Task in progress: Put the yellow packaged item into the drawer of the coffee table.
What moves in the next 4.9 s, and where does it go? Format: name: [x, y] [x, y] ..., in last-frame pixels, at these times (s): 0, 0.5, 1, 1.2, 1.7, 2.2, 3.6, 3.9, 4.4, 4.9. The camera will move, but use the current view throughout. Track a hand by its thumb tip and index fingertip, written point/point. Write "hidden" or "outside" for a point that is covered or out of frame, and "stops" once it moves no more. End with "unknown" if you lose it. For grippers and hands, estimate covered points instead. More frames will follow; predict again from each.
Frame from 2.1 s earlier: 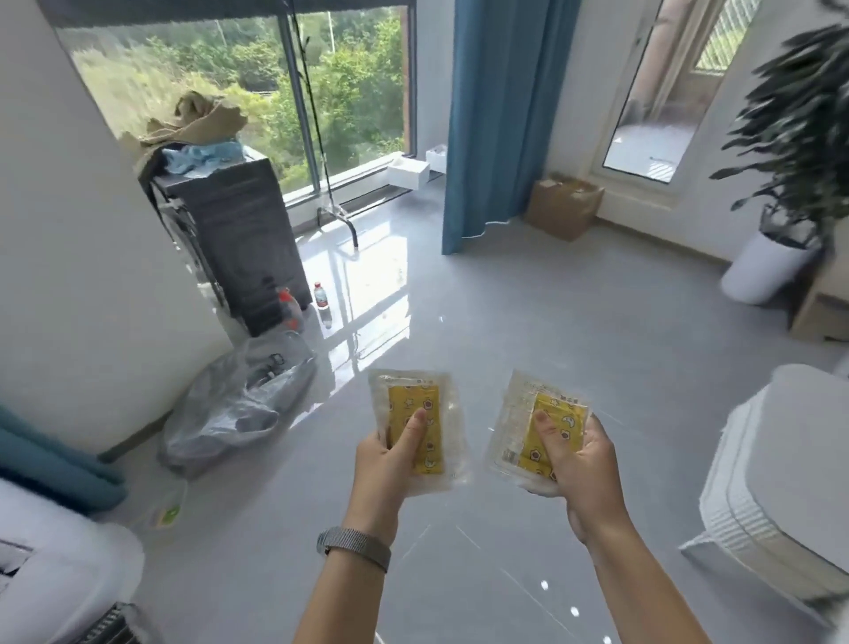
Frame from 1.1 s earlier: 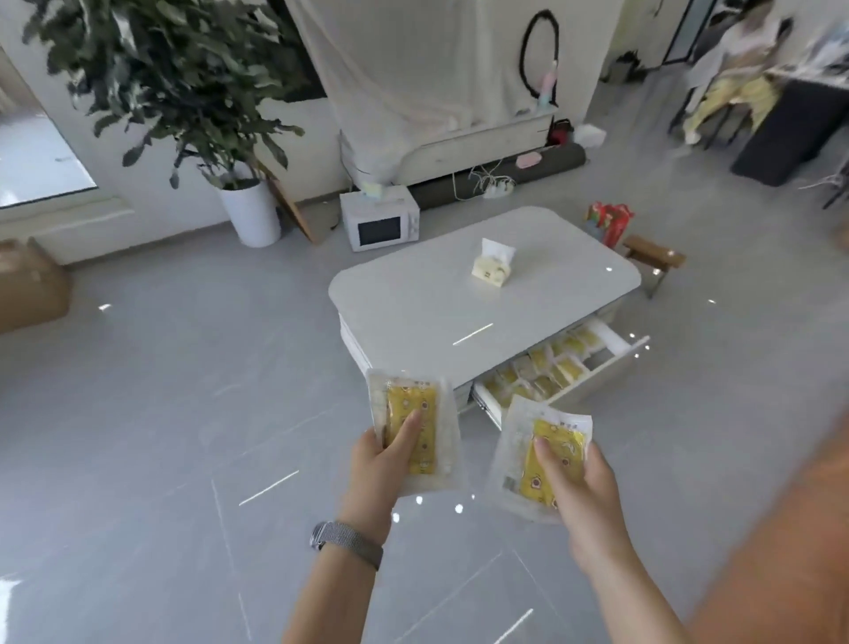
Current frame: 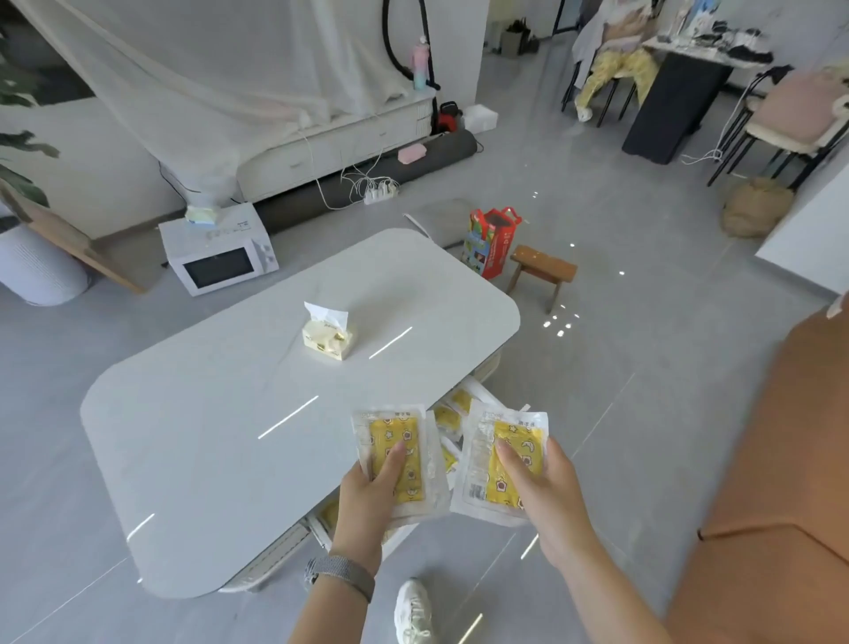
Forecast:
stack of yellow hand-warmer packets: [399, 461] [438, 408] [419, 452] [411, 462] [405, 462] [416, 466] [421, 456] [420, 458] [425, 457] [430, 446]
stack of yellow hand-warmer packets: [504, 463] [514, 384] [470, 422] [448, 432] [436, 433] [437, 435] [429, 451] [427, 455] [430, 455] [434, 443]
left hand: [402, 443]/[413, 450] [440, 396]/[450, 401] [421, 439]/[423, 454] [410, 451]/[405, 447] [404, 451]/[387, 450] [418, 456]/[407, 451] [407, 440]/[416, 439] [426, 444]/[420, 441] [417, 442]/[408, 438] [423, 443]/[430, 437]
right hand: [497, 440]/[502, 433] [509, 366]/[508, 366] [463, 414]/[463, 408] [440, 425]/[441, 417] [430, 427]/[432, 420] [430, 429]/[431, 423] [424, 439]/[420, 425] [423, 443]/[416, 429] [423, 443]/[418, 423] [431, 435]/[427, 423]

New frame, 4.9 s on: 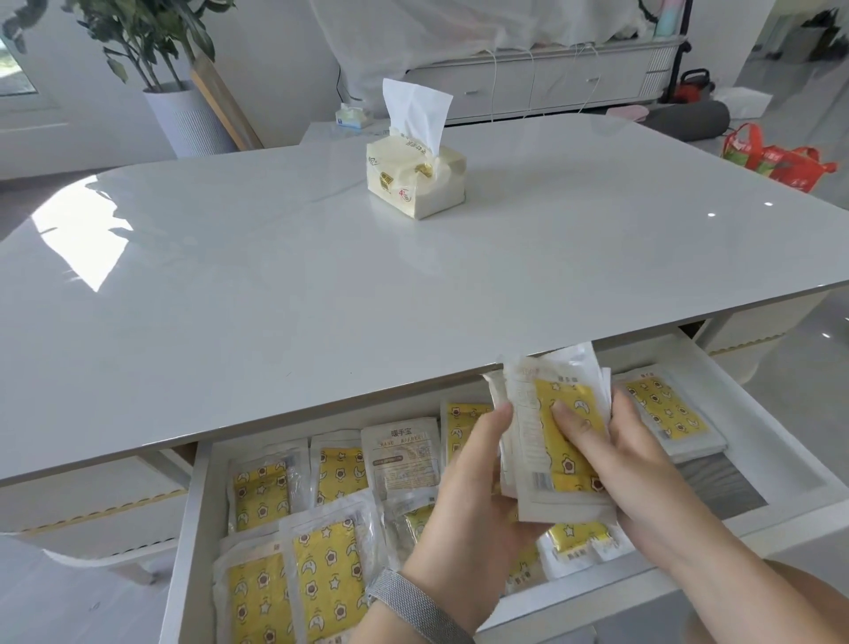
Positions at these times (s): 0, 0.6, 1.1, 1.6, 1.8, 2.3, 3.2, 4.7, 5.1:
stack of yellow hand-warmer packets: [544, 438] [505, 428] [525, 471] [500, 467] [493, 438] [503, 459] [528, 463] [644, 483] [644, 483]
stack of yellow hand-warmer packets: [561, 434] [499, 434] [527, 471] [500, 465] [483, 436] [511, 462] [538, 460] [647, 483] [647, 483]
left hand: [523, 409]/[553, 414] [508, 435]/[505, 417] [539, 443]/[467, 420] [481, 428]/[473, 433] [463, 407]/[451, 410] [422, 359]/[449, 376] [467, 404]/[503, 430] [522, 458]/[529, 471] [514, 468]/[513, 478]
right hand: [558, 404]/[553, 374] [495, 434]/[510, 402] [500, 369]/[495, 374] [507, 395]/[484, 397] [580, 363]/[489, 363] [498, 430]/[483, 418] [529, 471]/[507, 446] [648, 429]/[675, 424] [575, 404]/[597, 382]

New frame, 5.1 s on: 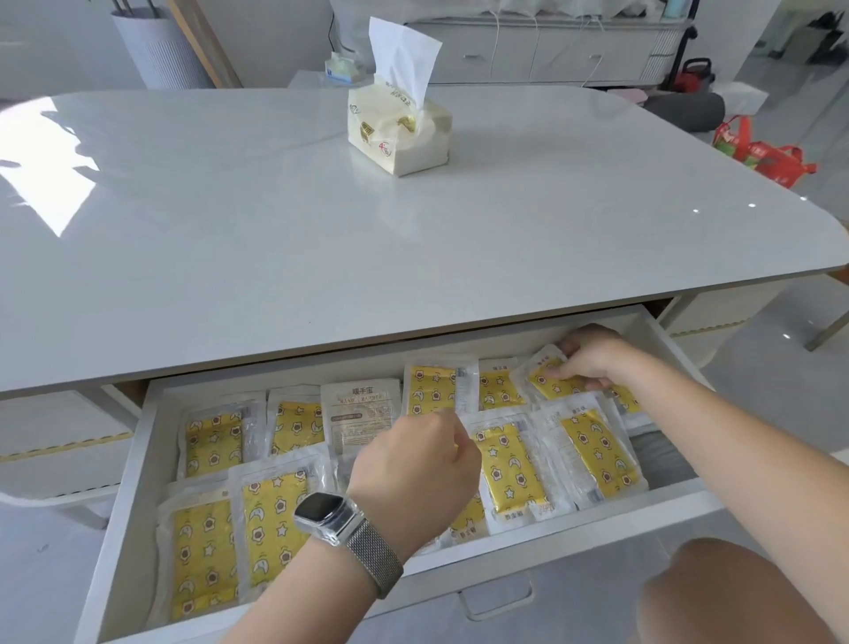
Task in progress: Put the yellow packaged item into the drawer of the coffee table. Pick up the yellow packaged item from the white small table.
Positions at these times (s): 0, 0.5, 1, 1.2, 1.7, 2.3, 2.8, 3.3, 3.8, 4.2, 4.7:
left hand: [468, 427]/[467, 438] [455, 423]/[460, 437] [429, 402]/[418, 400] [353, 407]/[355, 388] unknown
right hand: [539, 374]/[562, 356] [552, 357]/[574, 361] [608, 366]/[616, 377] [650, 374]/[644, 374] unknown

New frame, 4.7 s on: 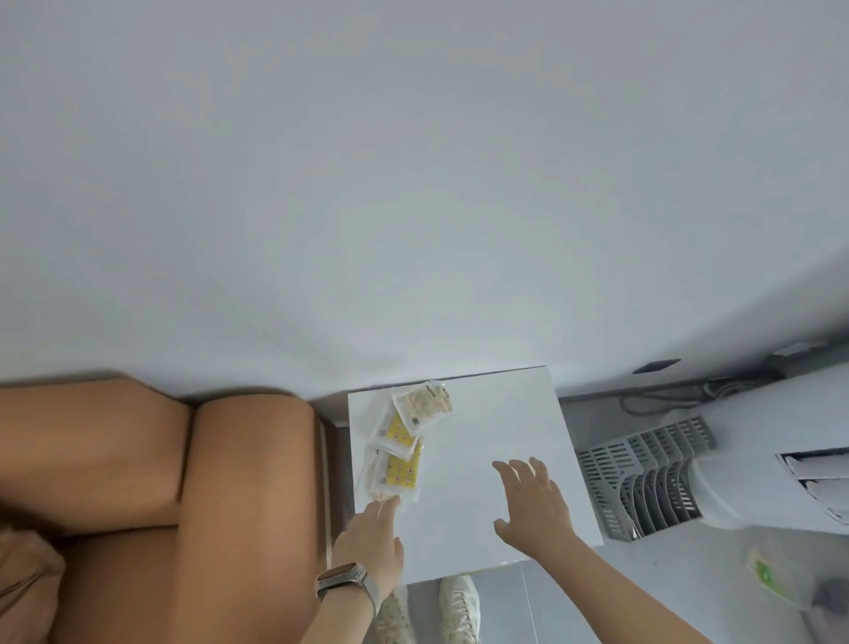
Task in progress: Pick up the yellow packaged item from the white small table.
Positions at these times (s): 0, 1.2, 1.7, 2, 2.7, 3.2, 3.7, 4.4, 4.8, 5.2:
yellow hand-warmer packet: [421, 406] [398, 428] [381, 437] [371, 447] [372, 450] [381, 448] [370, 458] [334, 485] [328, 489] [328, 490]
yellow hand-warmer packet: [398, 430] [398, 430] [398, 430] [405, 423] [406, 422] [423, 448] [384, 455] [346, 482] [340, 486] [340, 487]
hand-warmer packet with beige printed back: hidden hidden hidden hidden [397, 406] [397, 406] [397, 406] [396, 441] [403, 437] [402, 465]
left hand: [394, 526]/[399, 483] [380, 472]/[379, 444] [386, 430]/[392, 430] [374, 439]/[377, 437] [377, 439]/[376, 437] [387, 436]/[393, 433] [389, 455]/[384, 444] [352, 478]/[345, 470] [347, 481]/[341, 473] [346, 483]/[340, 476]
right hand: [496, 509]/[496, 452] [441, 416]/[426, 404] [390, 445]/[376, 439] [411, 411]/[380, 401] [411, 420]/[401, 406] [424, 437]/[419, 431] [398, 431]/[403, 430] [413, 428]/[375, 413] [414, 431]/[404, 419] [410, 467]/[397, 456]

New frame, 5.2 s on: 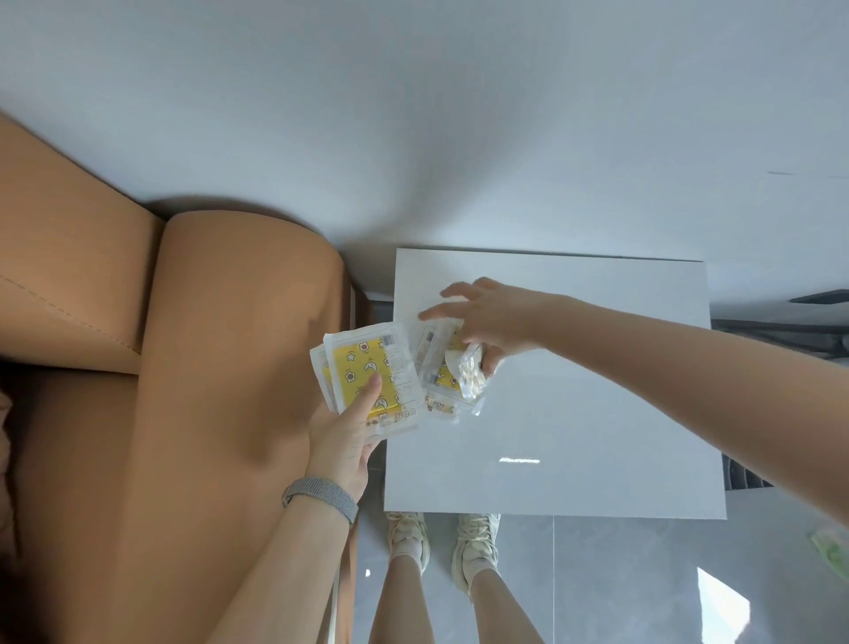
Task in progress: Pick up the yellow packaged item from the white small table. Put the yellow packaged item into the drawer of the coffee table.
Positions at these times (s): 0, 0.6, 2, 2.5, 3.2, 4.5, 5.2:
hand-warmer packet with beige printed back: [468, 368] [475, 396] hidden hidden hidden hidden hidden
right hand: [480, 372]/[459, 352] [478, 385]/[468, 369] unknown

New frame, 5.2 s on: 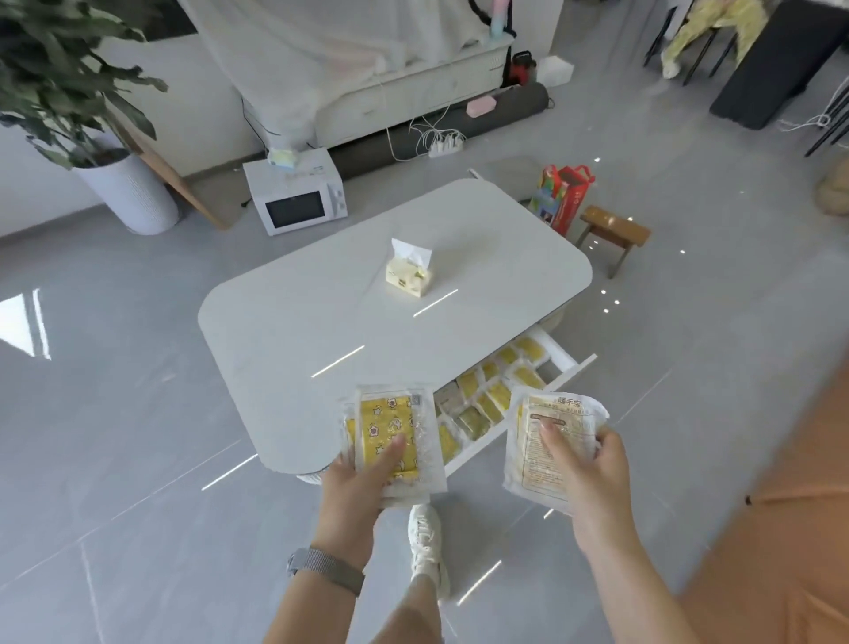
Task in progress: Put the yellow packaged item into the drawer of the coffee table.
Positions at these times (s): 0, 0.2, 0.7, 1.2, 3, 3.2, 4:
yellow hand-warmer packet: [382, 442] [408, 378] [502, 337] [526, 368] hidden hidden hidden
yellow hand-warmer packet: [394, 438] [415, 374] [507, 335] [530, 365] hidden hidden hidden
hand-warmer packet with beige printed back: [553, 446] [561, 381] [582, 337] [568, 347] hidden [517, 372] [513, 369]
left hand: [405, 442]/[404, 436] [424, 373]/[418, 375] [514, 332]/[509, 342] [540, 364]/[534, 370] unknown
right hand: [542, 423]/[562, 422] [549, 359]/[567, 362] [572, 324]/[583, 327] [563, 339]/[565, 340] unknown

